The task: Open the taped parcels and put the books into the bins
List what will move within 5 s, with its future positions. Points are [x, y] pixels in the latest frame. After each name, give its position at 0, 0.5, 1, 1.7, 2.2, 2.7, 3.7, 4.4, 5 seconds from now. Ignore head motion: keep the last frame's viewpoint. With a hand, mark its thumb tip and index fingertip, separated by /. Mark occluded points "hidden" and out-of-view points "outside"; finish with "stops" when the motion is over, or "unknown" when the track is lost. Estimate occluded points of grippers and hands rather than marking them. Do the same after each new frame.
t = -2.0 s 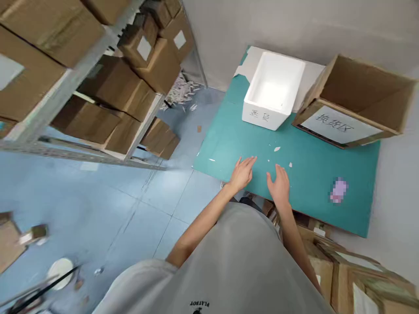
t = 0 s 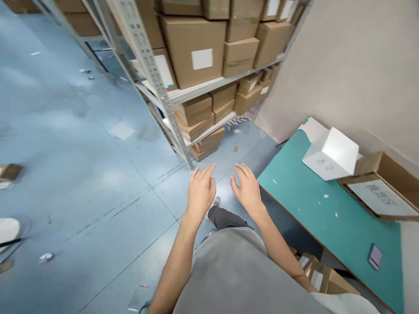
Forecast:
black and yellow utility knife: hidden hidden [155, 51] [155, 51] [126, 43] [93, 34] [128, 185] [285, 227] [316, 217]
left hand: [208, 177]/[218, 166] [119, 122]/[129, 113] [57, 64]/[68, 61] [111, 20]/[120, 23] unknown
right hand: [233, 177]/[230, 170] [140, 124]/[134, 119] [72, 72]/[69, 65] [101, 25]/[107, 20] [85, 26]/[98, 27] [41, 14]/[55, 18] [93, 169]/[110, 177] [289, 234]/[281, 234] [319, 218]/[321, 220]

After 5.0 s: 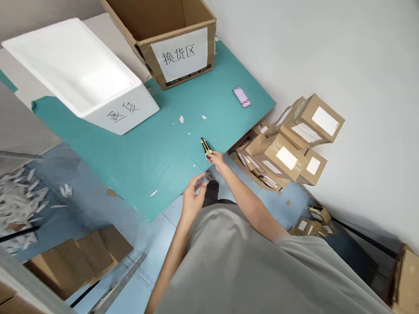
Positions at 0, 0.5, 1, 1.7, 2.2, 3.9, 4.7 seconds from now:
black and yellow utility knife: [206, 147] [207, 132] stops
wide taped cardboard parcel with white label: [282, 159] [282, 159] [280, 157] [239, 154] [185, 148] [167, 162] [167, 162]
small taped cardboard parcel with white labels: [318, 123] [318, 123] [318, 123] [318, 123] [318, 123] [184, 137] [177, 140]
left hand: [206, 182]/[206, 174] [221, 140]/[219, 137] [269, 148]/[263, 143] [222, 147]/[215, 143] [168, 138]/[160, 131] [174, 127]/[171, 119] [290, 122]/[284, 119]
right hand: [206, 152]/[207, 153] [220, 143]/[220, 138] [299, 160]/[298, 163] unknown

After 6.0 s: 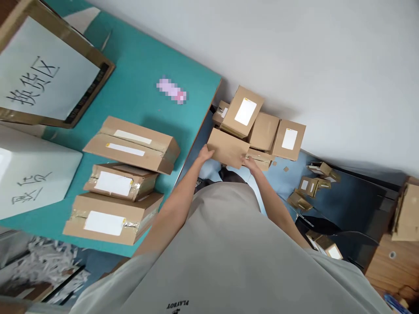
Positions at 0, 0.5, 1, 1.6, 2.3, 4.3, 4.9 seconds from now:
wide taped cardboard parcel with white label: [110, 221] [110, 221] [110, 221] [108, 221] [59, 216] [26, 197] [27, 197]
small taped cardboard parcel with white labels: [119, 182] [119, 182] [119, 182] [127, 178] [91, 171] [59, 154] [47, 155]
taped cardboard parcel with two narrow label strips: [133, 146] [133, 146] [133, 146] [156, 144] [128, 143] [77, 127] [69, 127]
medium taped cardboard parcel with white label: [228, 148] [218, 136] [154, 123] [157, 120] [126, 114] [89, 93] [89, 92]
left hand: [217, 149]/[209, 142] [197, 131]/[188, 121] [147, 99]/[138, 99] [100, 230]/[112, 224] [47, 222]/[65, 219] [14, 208]/[32, 209] [72, 176]/[33, 172]
right hand: [240, 154]/[241, 153] [242, 150]/[245, 140] [183, 123]/[183, 121] [154, 117]/[164, 122] [103, 103]/[118, 102] [54, 66]/[85, 81] [150, 162]/[153, 154]

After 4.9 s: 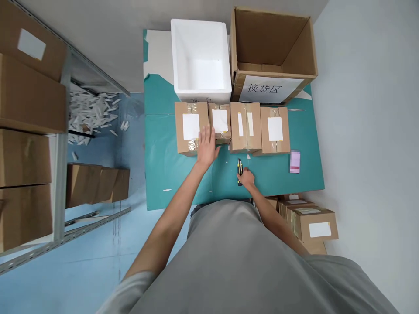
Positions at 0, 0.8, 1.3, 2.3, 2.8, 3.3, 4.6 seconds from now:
black and yellow utility knife: [240, 171] [240, 191] [246, 193] [279, 134] [256, 182] [258, 177] [258, 177]
wide taped cardboard parcel with white label: [191, 127] [191, 127] [191, 127] [201, 122] stops
small taped cardboard parcel with white labels: [220, 122] [224, 157] [226, 176] [224, 179] [225, 180] [218, 182] [217, 181]
taped cardboard parcel with two narrow label strips: [245, 126] [245, 126] [245, 126] [232, 121] stops
medium taped cardboard parcel with white label: [275, 130] [275, 130] [275, 130] [261, 119] stops
right hand: [238, 174]/[243, 172] [238, 192]/[240, 191] [244, 189]/[246, 187] [271, 133]/[274, 133] [251, 182]/[254, 181] [230, 199]/[230, 190] [235, 180]/[235, 180]

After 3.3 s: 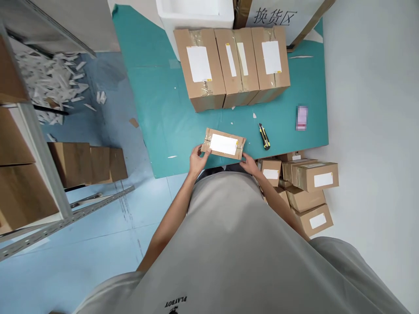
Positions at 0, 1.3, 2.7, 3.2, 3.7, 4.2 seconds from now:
left hand: [209, 149]/[205, 145] [203, 146]/[202, 145] [210, 169]/[209, 169] [209, 148]/[207, 147] [209, 164]/[208, 157] [215, 175]/[216, 176]
right hand: [238, 158]/[237, 151] [244, 137]/[242, 138] [241, 145]/[238, 144] [242, 141]/[239, 139] [244, 153]/[240, 149] [244, 153]/[239, 149]

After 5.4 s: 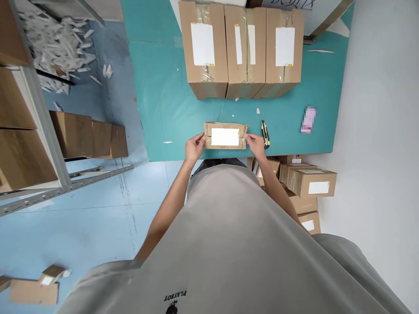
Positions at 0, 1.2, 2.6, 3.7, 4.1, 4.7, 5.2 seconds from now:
wide taped cardboard parcel with white label: [204, 49] [204, 49] [204, 49] [204, 49] [204, 49] [219, 49] [222, 45]
small taped cardboard parcel with white labels: [225, 136] [230, 134] [203, 131] [220, 131] stops
taped cardboard parcel with two narrow label strips: [245, 50] [245, 50] [245, 50] [245, 50] [245, 50] [260, 49] [262, 48]
medium taped cardboard parcel with white label: [284, 50] [284, 50] [284, 50] [284, 50] [284, 50] [296, 53] [299, 50]
left hand: [205, 136]/[205, 133] [240, 153]/[235, 137] unknown
right hand: [245, 133]/[243, 136] [245, 135]/[244, 134] [213, 142]/[212, 132] [240, 130]/[241, 130] [276, 90]/[290, 88] [296, 76]/[298, 80] [257, 132]/[262, 130]

